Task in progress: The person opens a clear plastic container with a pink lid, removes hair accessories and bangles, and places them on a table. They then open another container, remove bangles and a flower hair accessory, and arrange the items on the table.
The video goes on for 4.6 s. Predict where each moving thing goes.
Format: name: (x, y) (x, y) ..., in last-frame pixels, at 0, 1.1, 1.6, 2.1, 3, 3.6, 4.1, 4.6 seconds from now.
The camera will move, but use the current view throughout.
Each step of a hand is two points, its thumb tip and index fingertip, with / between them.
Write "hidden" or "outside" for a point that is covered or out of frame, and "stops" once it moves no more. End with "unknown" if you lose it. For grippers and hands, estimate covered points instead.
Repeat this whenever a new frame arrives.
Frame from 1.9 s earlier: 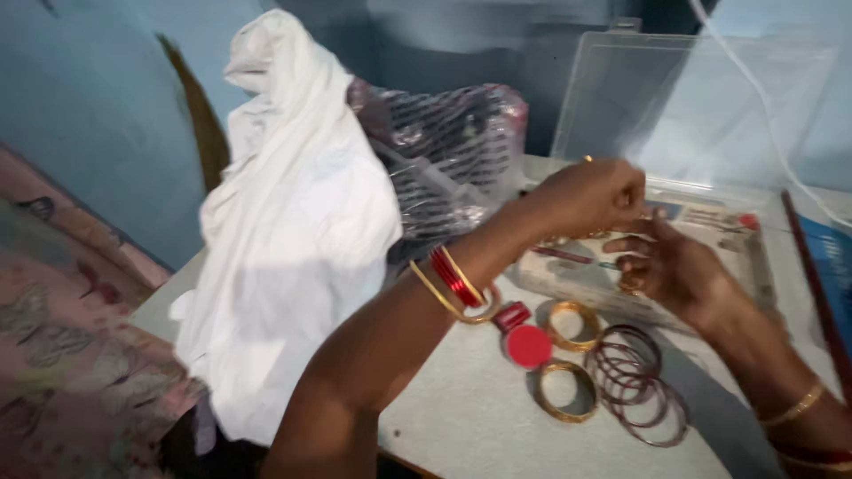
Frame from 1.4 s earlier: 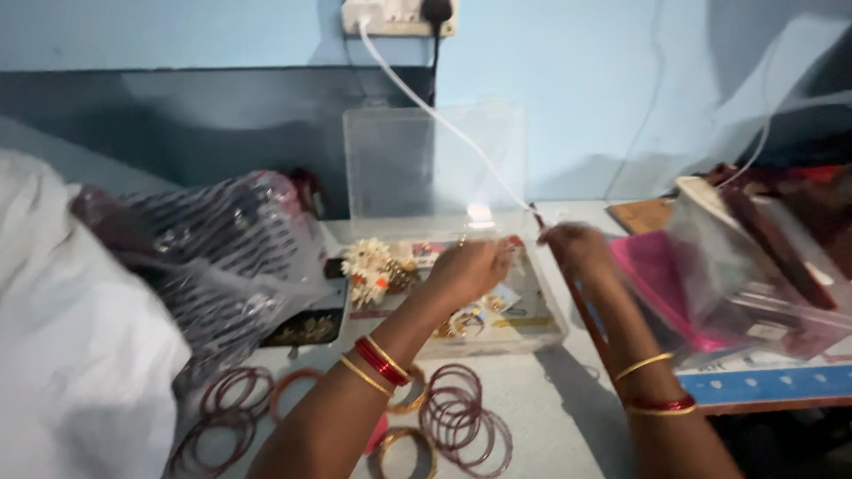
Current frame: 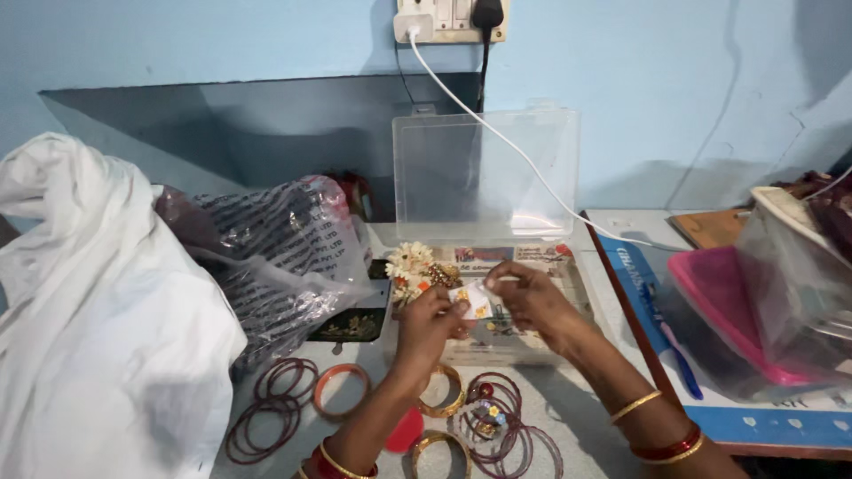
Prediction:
white card with gold earrings: (470, 301) (453, 294) (458, 292) (455, 295) (435, 303) (425, 324) (448, 319) (405, 302)
left hand: (466, 303)/(462, 300) (439, 288)/(442, 283) (452, 297)/(449, 292) (463, 303)/(460, 298) (414, 290)/(435, 289) (402, 297)/(429, 301) (431, 292)/(457, 291) (394, 288)/(403, 281)
right hand: (492, 283)/(487, 286) (472, 300)/(472, 290) (480, 295)/(480, 275) (466, 300)/(468, 284) (484, 317)/(486, 322) (445, 332)/(440, 319) (461, 305)/(462, 311) (498, 334)/(496, 325)

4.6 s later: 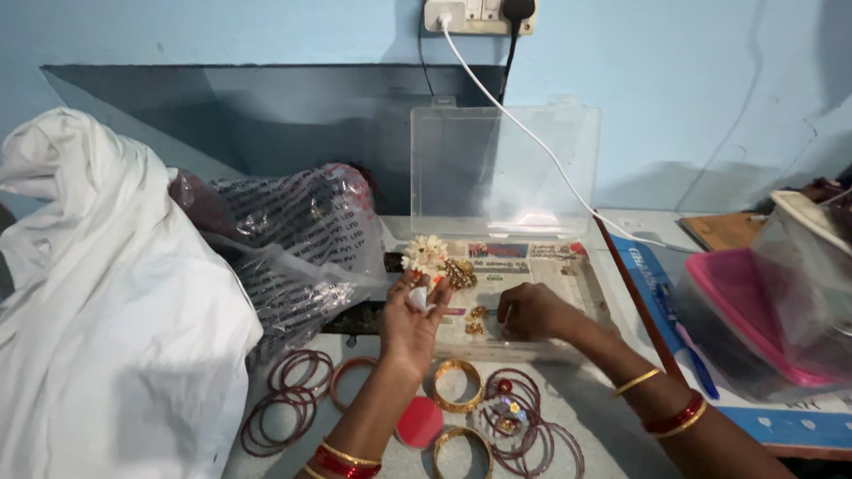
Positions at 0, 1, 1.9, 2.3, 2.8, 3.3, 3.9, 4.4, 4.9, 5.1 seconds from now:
white card with gold earrings: (419, 297) (424, 309) (467, 300) (471, 303) (474, 307) (469, 309) (476, 312) (448, 296) (479, 316) (516, 335)
left hand: (407, 283)/(417, 275) (410, 283)/(422, 275) (448, 283)/(451, 277) (449, 297)/(462, 287) (453, 298)/(461, 289) (444, 297)/(459, 284) (450, 299)/(467, 293) (438, 297)/(441, 283) (464, 311)/(465, 305) (508, 325)/(506, 321)
right hand: (509, 331)/(507, 323) (466, 315)/(461, 305) (498, 288)/(493, 289) (483, 282)/(472, 281) (478, 291)/(476, 288) (477, 302)/(471, 298) (475, 294)/(474, 298) (502, 397)/(484, 399) unknown

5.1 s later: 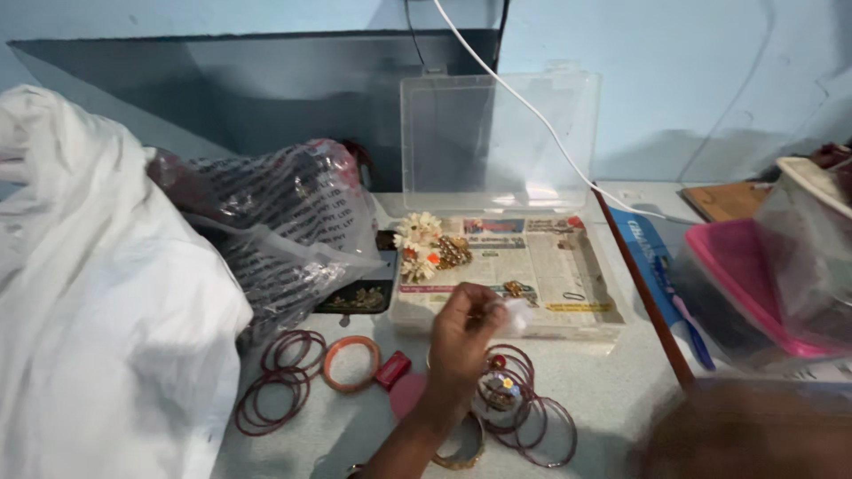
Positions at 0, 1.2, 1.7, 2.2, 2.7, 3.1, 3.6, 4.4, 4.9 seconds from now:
white card with gold earrings: (513, 315) (578, 399) stops
white and orange flower hair garland: (418, 246) (418, 246) (418, 246) (418, 246) (418, 246) (418, 246) (425, 241) (453, 250) (305, 271)
bunch of gold beaded bangles: (451, 251) (451, 251) (451, 251) (451, 251) (451, 251) (451, 251) (451, 251) (458, 213) (302, 222)
small gold dangling earring: (514, 289) (514, 297) (528, 299) (560, 337) (555, 412) stops
small gold earring: hidden (477, 304) (507, 304) (545, 429) (515, 438) stops
black hair pin: (574, 297) hidden hidden (555, 345) (550, 384) stops
left hand: (504, 305)/(502, 301) (483, 326)/(478, 301) (506, 316)/(512, 310) (537, 458)/(552, 434) (515, 307)/(522, 297) (523, 329)/(532, 313) (430, 285)/(447, 235) (449, 221)/(432, 200) (276, 237)/(276, 214)
right hand: (613, 416)/(587, 405) (526, 290)/(527, 287) (531, 294)/(533, 291) (562, 344)/(553, 338) (577, 283)/(573, 283) (580, 285)/(575, 289) (565, 280)/(559, 278) (543, 308)/(544, 301) (562, 286)/(569, 282)

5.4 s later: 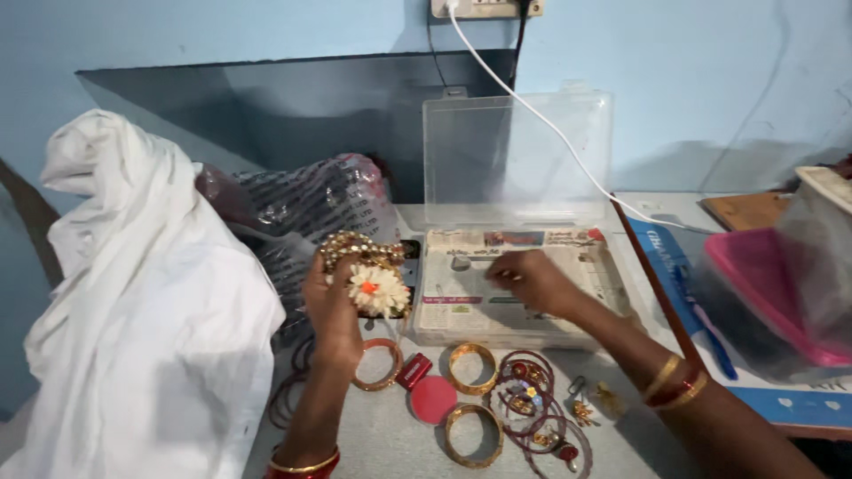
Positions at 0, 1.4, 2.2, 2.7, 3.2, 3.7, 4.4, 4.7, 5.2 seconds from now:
white and orange flower hair garland: (377, 290) (453, 393) (464, 409) stops
bunch of gold beaded bangles: (361, 250) (500, 383) stops
black hair pin: (576, 385) (576, 385) (576, 385) (576, 385) (576, 385) (576, 385) (576, 385) (566, 371) (549, 348)
left hand: (351, 258)/(346, 241) (478, 352)/(476, 332) (514, 350)/(510, 338) (516, 356)/(508, 343) (526, 354)/(527, 336) (529, 343)/(524, 336) (513, 319)/(509, 318) (505, 320)/(506, 317) (506, 322)/(506, 310)
right hand: (498, 280)/(490, 272) (539, 335)/(533, 333) (527, 356)/(524, 362) (531, 362)/(523, 367) (551, 343)/(541, 338) (534, 354)/(527, 351) (572, 364)/(555, 355) (582, 378)/(572, 375) (573, 372)/(570, 369)

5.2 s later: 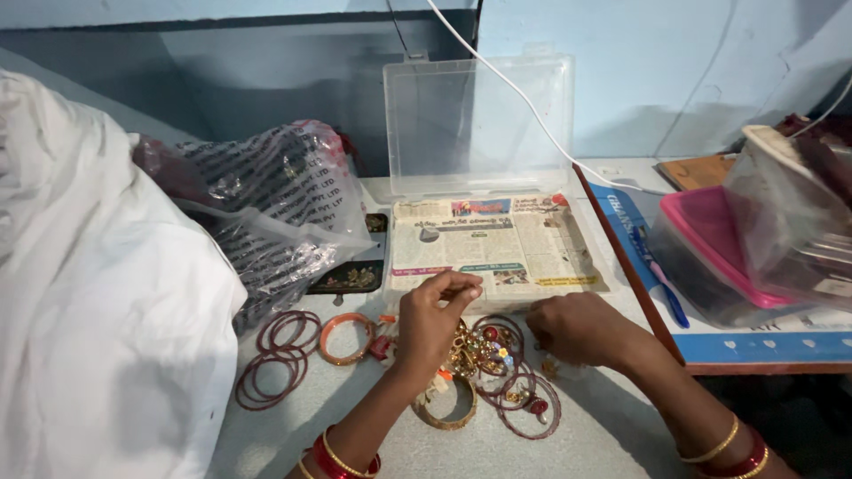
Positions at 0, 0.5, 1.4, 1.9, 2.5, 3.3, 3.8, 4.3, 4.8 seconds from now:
black hair pin: (522, 314) (505, 293) (508, 304) (503, 300) (497, 295) (502, 292) (500, 304) (504, 314) (505, 315)
left hand: (479, 291)/(479, 279) (485, 294)/(488, 282) (469, 282)/(472, 272) (472, 283)/(474, 273) (484, 294)/(487, 285) (487, 298)/(491, 289) (492, 304)/(494, 300) (498, 312)/(500, 310) (500, 313)/(500, 311)
right hand: (545, 336)/(542, 333) (517, 299)/(515, 299) (513, 301)/(514, 302) (511, 331)/(504, 320) (510, 302)/(508, 300) (514, 296)/(509, 289) (500, 314)/(494, 311) (503, 320)/(500, 320) (503, 322)/(501, 323)

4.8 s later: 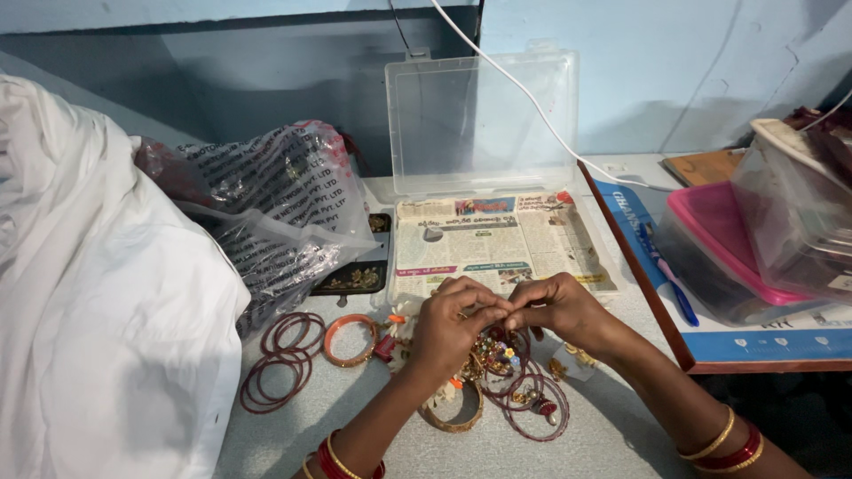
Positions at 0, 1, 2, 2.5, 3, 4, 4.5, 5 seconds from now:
white and orange flower hair garland: (446, 387) (446, 387) (446, 387) (446, 387) (446, 387) (539, 301) (556, 299) (453, 272)
black hair pin: (510, 315) (510, 313) (509, 316) (500, 306) (570, 259) hidden hidden hidden
left hand: (504, 314)/(505, 312) (503, 311)/(502, 309) (502, 315)/(505, 309) (493, 304)/(494, 294) (449, 312)/(438, 295) (454, 284)/(453, 238) (499, 310)/(501, 325) (413, 250)/(425, 230)
right hand: (508, 323)/(506, 324) (511, 319)/(509, 322) (509, 323)/(509, 326) (518, 307)/(509, 305) (577, 262)/(571, 254) (559, 263)/(541, 277) (550, 291)/(531, 257) (501, 322)/(484, 308)

